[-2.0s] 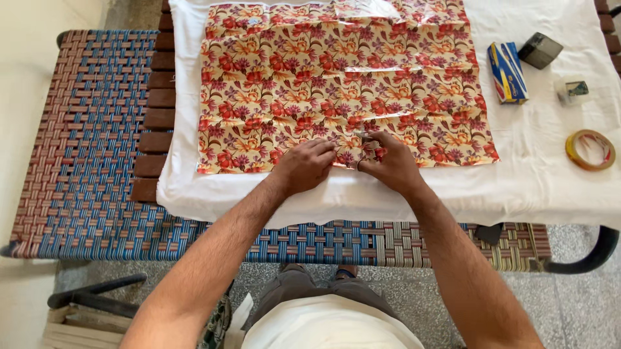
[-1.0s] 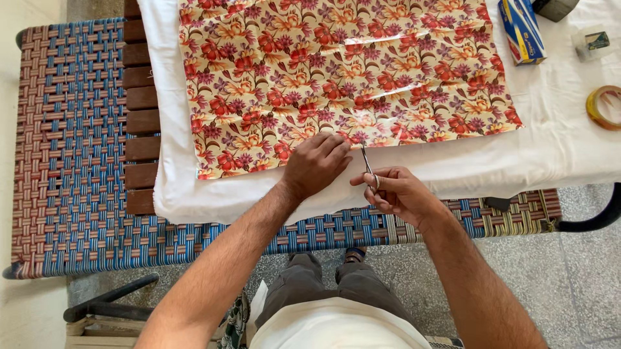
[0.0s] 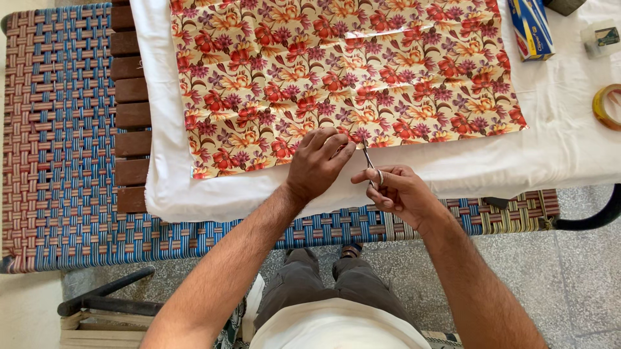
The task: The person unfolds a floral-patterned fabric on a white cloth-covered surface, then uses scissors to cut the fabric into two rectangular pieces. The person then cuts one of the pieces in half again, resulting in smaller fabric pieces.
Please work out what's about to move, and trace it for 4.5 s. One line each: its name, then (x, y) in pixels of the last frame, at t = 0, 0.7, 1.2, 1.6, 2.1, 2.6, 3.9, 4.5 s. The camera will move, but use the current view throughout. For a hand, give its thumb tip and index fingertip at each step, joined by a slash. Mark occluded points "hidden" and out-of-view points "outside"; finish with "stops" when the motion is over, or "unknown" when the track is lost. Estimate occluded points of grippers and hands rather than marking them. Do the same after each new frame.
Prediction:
small metal scissors: (369, 163) (367, 160) (366, 159) (366, 157) (366, 153) (366, 151) (365, 145) (362, 140)
right hand: (371, 170)/(356, 181) (369, 170)/(356, 178) (367, 168)/(354, 175) (367, 165)/(354, 174) (367, 160)/(354, 169) (365, 159)/(354, 168) (365, 149)/(353, 161) (363, 145)/(362, 159)

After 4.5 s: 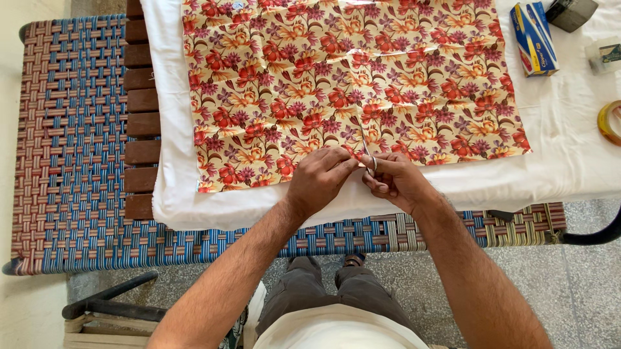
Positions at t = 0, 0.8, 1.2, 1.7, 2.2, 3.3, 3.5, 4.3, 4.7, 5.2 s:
small metal scissors: (367, 150) (367, 146) (367, 148) (367, 141) (367, 143) (366, 136) (365, 139) (366, 131) stops
left hand: (354, 168)/(355, 161) (352, 171)/(355, 164) (353, 170)/(355, 163) (352, 172)/(355, 164) (352, 172)/(357, 164) (353, 174)/(358, 169) (353, 174)/(357, 170) (354, 178)/(359, 171) stops
right hand: (368, 156)/(366, 169) (368, 151)/(369, 168) (364, 155)/(361, 165) (368, 145)/(367, 163) (366, 149)/(363, 160) (364, 141)/(365, 152) (363, 142)/(363, 152) (364, 134)/(368, 149) (363, 133)/(366, 145) (363, 134)/(366, 143)

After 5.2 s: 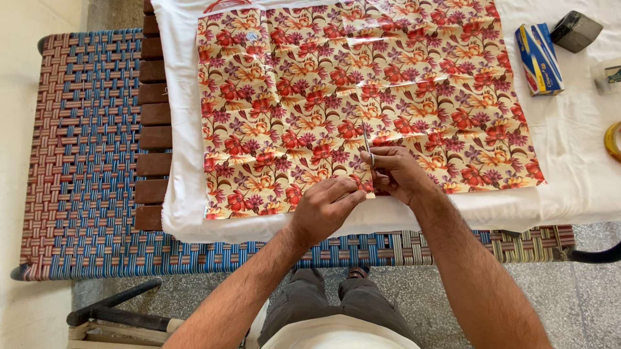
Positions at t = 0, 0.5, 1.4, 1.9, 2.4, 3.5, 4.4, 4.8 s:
small metal scissors: (369, 148) (366, 144) (364, 139) (365, 141) (365, 139) (363, 131) (362, 124) (362, 122)
left hand: (357, 197)/(363, 192) (357, 199)/(361, 193) (352, 207)/(355, 202) (332, 139)/(318, 109) (345, 146)/(319, 102) stops
right hand: (366, 152)/(368, 161) (364, 149)/(370, 160) (362, 145)/(361, 156) (361, 150)/(359, 160) (361, 144)/(357, 152) (358, 137)/(354, 144) (358, 131)/(353, 138) (358, 127)/(352, 133)

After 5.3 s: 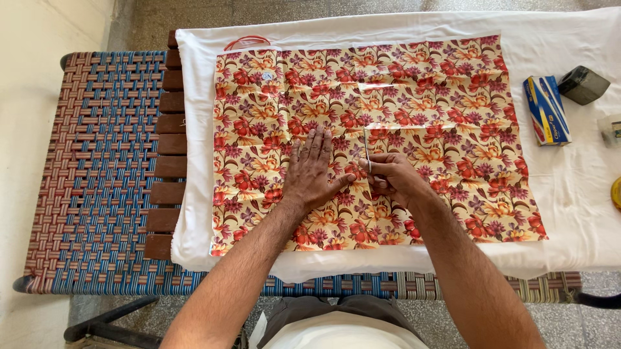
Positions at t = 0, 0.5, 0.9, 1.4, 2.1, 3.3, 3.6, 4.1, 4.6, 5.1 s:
small metal scissors: (368, 155) (367, 152) (367, 147) (368, 143) (363, 147) (361, 140) (362, 139) (361, 135) (361, 130) (361, 128)
right hand: (364, 162)/(359, 165) (364, 158)/(359, 161) (365, 153)/(358, 156) (366, 149)/(359, 153) (360, 156)/(355, 159) (356, 149)/(352, 153) (357, 147)/(354, 152) (358, 143)/(355, 149) (357, 137)/(355, 145) (356, 135)/(354, 142)

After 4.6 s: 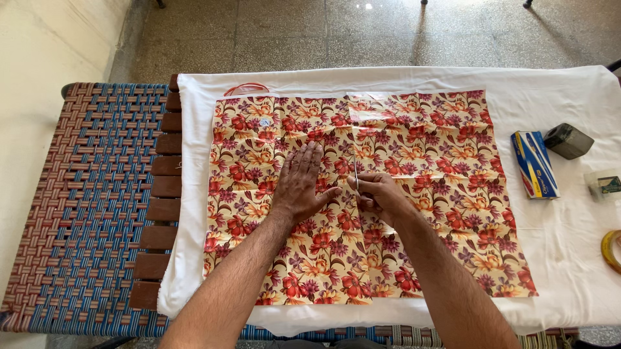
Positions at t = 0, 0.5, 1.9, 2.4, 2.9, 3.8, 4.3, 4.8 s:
small metal scissors: (356, 173) (356, 171) (355, 159) (354, 155) (354, 154) (354, 149) stops
right hand: (352, 179)/(350, 187) (351, 177)/(349, 183) (351, 164)/(347, 171) (350, 160)/(344, 168) (350, 161)/(345, 165) (352, 155)/(347, 160) (351, 152)/(348, 156) (350, 157)/(347, 162)

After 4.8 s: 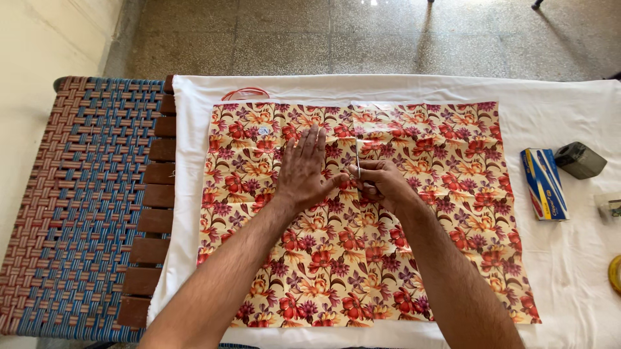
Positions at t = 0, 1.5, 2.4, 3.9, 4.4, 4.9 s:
small metal scissors: (358, 162) (356, 148) (355, 142) (354, 131) stops
right hand: (354, 170)/(351, 175) (353, 154)/(348, 158) (352, 149)/(349, 152) (352, 136)/(347, 141) stops

